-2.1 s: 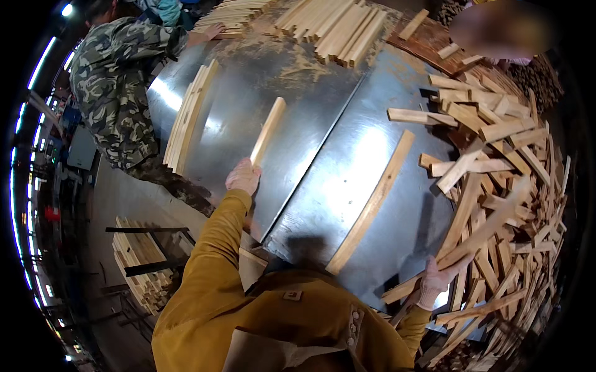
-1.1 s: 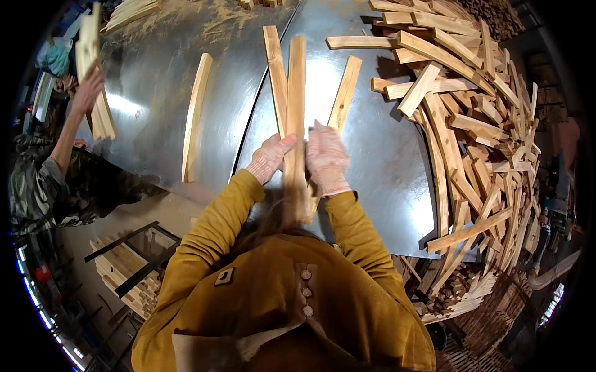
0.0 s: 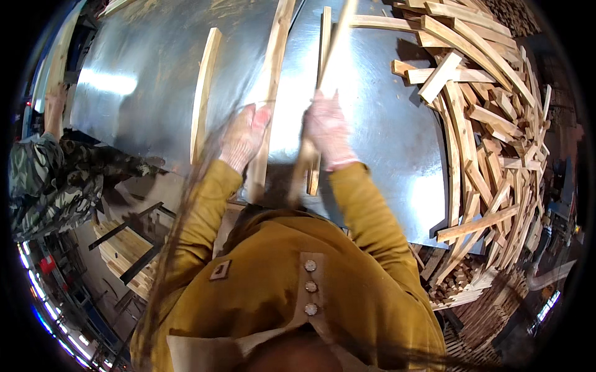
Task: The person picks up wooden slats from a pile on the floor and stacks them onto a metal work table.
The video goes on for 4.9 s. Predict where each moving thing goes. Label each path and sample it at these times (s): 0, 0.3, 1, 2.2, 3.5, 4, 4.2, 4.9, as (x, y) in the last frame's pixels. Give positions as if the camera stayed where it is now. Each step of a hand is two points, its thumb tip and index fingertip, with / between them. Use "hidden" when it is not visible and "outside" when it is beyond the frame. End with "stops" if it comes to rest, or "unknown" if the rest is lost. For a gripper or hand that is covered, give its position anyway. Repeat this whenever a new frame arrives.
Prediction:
short pale wooden slat: (202, 95) (202, 95) (202, 95) (135, 111) (117, 0) (117, 0) (117, 0) hidden
long wooden slat: (323, 93) (263, 97) (270, 97) (191, 84) (194, 70) (156, 86) stops
long wooden slat: (269, 93) (262, 93) (265, 109) (185, 96) (186, 80) (149, 92) stops
thin wooden slat: (321, 100) (321, 100) (321, 100) (321, 100) (321, 100) (326, 102) (291, 138) (467, 221)
left hand: (271, 111)/(251, 109) (267, 134)/(246, 119) (249, 118)/(236, 121) (142, 118)/(167, 119) (174, 49)/(164, 47) (183, 99)/(170, 73) (287, 128)/(305, 95) (437, 246)/(433, 240)
right hand: (310, 104)/(317, 92) (333, 130)/(344, 118) (259, 160)/(258, 144) (183, 145)/(214, 114) (192, 155)/(209, 126) (326, 161)/(337, 153) (365, 188)/(366, 173) (389, 253)/(419, 258)

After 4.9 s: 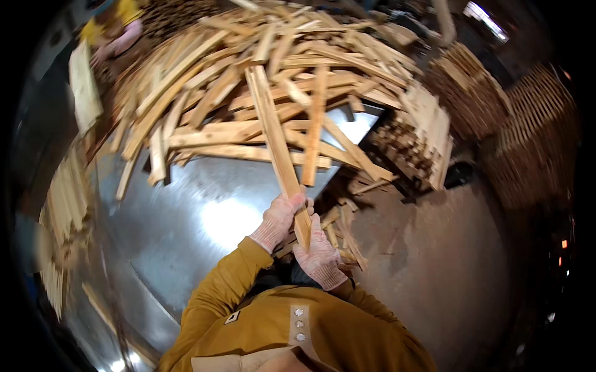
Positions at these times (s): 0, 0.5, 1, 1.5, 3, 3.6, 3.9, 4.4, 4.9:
thin wooden slat: (281, 156) (433, 163) (435, 118) hidden hidden hidden hidden hidden hidden
reddish wooden slat: (316, 126) (322, 121) (301, 99) (287, 98) (192, 261) (174, 238) (147, 269) (130, 323) (133, 317)
pair of wooden slats: hidden (343, 148) (343, 148) (343, 148) (206, 195) (207, 203) (214, 190) (195, 191) (190, 191)
left hand: (304, 195)/(304, 193) (304, 167)/(294, 154) (309, 149)/(278, 129) (289, 151)/(276, 138) (192, 274)/(199, 254) (196, 239)/(199, 234) (177, 285)/(178, 284) (162, 343)/(160, 346) (138, 339)/(136, 346)
right hand: (295, 248)/(319, 214) (414, 190)/(423, 188) (422, 134)/(424, 141) (396, 128)/(400, 116) (261, 214)/(246, 183) (235, 265)/(220, 240) (272, 213)/(263, 180) (254, 220)/(243, 192) (248, 221)/(234, 195)

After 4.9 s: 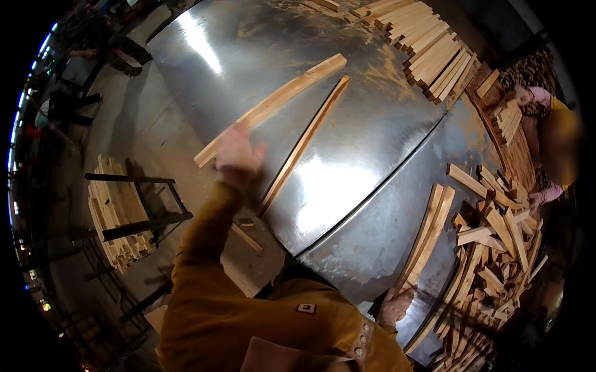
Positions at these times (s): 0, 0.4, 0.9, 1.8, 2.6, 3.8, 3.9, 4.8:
long wooden slat: (270, 106) (273, 113) (264, 126) (313, 131) (313, 143) stops
long wooden slat: (263, 106) (270, 115) (260, 128) (309, 130) (309, 144) stops
pair of wooden slats: (428, 240) (426, 239) (425, 238) (416, 252) (409, 247) (408, 256) (412, 256) (387, 232)
long pale wooden slat: (445, 299) (445, 299) (445, 299) (445, 299) (445, 299) (432, 289) (428, 287) (411, 256)
knotty wooden slat: hidden hidden hidden hidden (443, 265) (443, 265) (443, 265) (405, 232)
broad wooden slat: hidden hidden hidden hidden hidden (460, 284) (460, 284) (430, 249)
left hand: (262, 140)/(247, 126) (251, 134)/(259, 142) (243, 146)/(260, 151) (263, 179)/(255, 153) (394, 251)/(387, 248) (387, 277)/(376, 259) (394, 267)/(384, 250) (353, 249)/(342, 220)
right hand: (392, 292)/(418, 286) (390, 291)/(416, 284) (393, 288)/(421, 283) (306, 199)/(310, 190) (395, 270)/(391, 255) (386, 297)/(392, 288) (411, 304)/(421, 301) (396, 293)/(420, 282)

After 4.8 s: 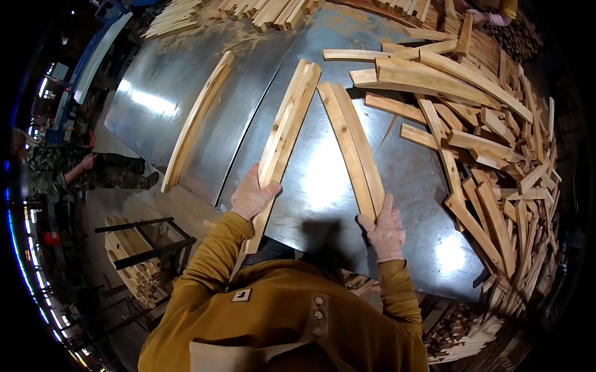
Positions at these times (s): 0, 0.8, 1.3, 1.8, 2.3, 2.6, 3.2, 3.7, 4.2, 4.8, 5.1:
pair of wooden slats: (277, 149) (243, 148) (241, 142) (224, 146) (272, 146) (268, 145) (246, 131) (246, 131) (267, 129) (252, 145) (252, 145)
long pale wooden slat: (286, 152) (245, 148) (229, 139) (207, 139) (266, 143) (261, 133) (261, 133) (261, 133) (276, 132) (259, 148) (259, 148)
knotty wooden slat: (347, 153) (294, 135) (295, 143) (312, 153) (307, 155) (326, 142) (269, 104) (207, 118) (196, 128) stops
broad wooden slat: (363, 149) (347, 154) (347, 154) (347, 154) (347, 154) (347, 154) (347, 154) (353, 144) (292, 140) (265, 150) (265, 150)
knotty tan wooden slat: (445, 153) (445, 153) (445, 153) (445, 153) (445, 153) (445, 153) (445, 153) (445, 153) (444, 160) (443, 167) (396, 187)
left hand: (275, 186)/(257, 167) (238, 186)/(232, 173) (234, 176)/(244, 169) (239, 174)/(259, 174) (276, 175)/(269, 173) (278, 182)/(272, 171) (274, 161)/(269, 145) (197, 157)/(182, 140) (296, 182)/(268, 150) (356, 205)/(345, 170) (368, 170)/(376, 185)
right hand: (361, 219)/(391, 196) (249, 202)/(248, 197) (272, 197)/(291, 170) (299, 180)/(309, 163) (291, 181)/(320, 166) (306, 179)/(325, 164) (258, 185)/(269, 161) (362, 199)/(379, 175) (297, 207)/(297, 188) (428, 159)/(445, 154) (383, 201)/(387, 195)

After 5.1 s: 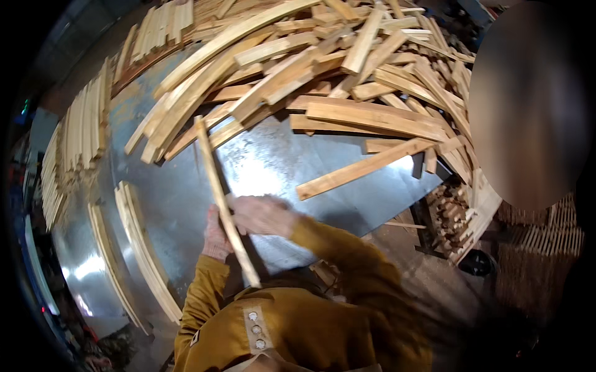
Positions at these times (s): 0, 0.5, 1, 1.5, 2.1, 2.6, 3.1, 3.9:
knotty tan wooden slat: (222, 203) (189, 233) (179, 251) (147, 251) (420, 245) (480, 246) (479, 239) hidden
bunch of tan wooden slats: (371, 119) (352, 119) (323, 130) (226, 188) (254, 177) (272, 193) (319, 200) (233, 228)
left hand: (209, 203)/(230, 203) (202, 234)/(201, 232) (199, 257)/(203, 251) (173, 253)/(179, 246) (230, 181)/(239, 145) (236, 222)/(227, 195) (301, 252)/(270, 230) (235, 242)/(241, 238)
right hand: (239, 214)/(243, 204) (372, 139)/(359, 99) (357, 158)/(353, 123) (209, 250)/(201, 222) (362, 285)/(380, 278) (453, 251)/(453, 255) (463, 222)/(464, 221) (284, 251)/(271, 252)

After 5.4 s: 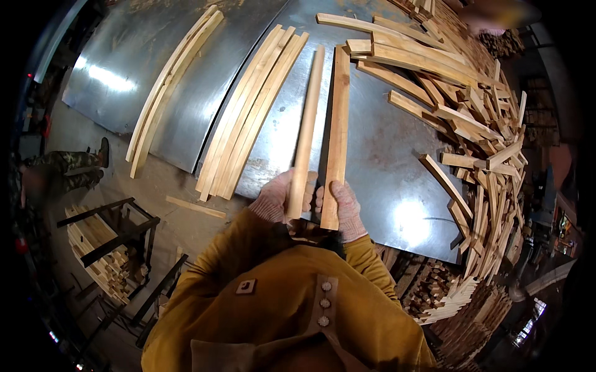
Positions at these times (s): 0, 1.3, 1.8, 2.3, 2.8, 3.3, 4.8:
bunch of tan wooden slats: (323, 138) (225, 64) (196, 67) hidden hidden hidden hidden
left hand: (302, 172)/(314, 176) (203, 128)/(192, 125) (244, 6)/(238, 2) (310, 155)/(321, 142) (317, 250)/(322, 243) (302, 193)/(302, 184) (200, 215)/(197, 212)
right hand: (334, 182)/(325, 181) (285, 179)/(292, 160) (287, 182)/(291, 166) (287, 188)/(292, 179) (286, 280)/(293, 280) (249, 270)/(248, 271) (312, 240)/(317, 247)

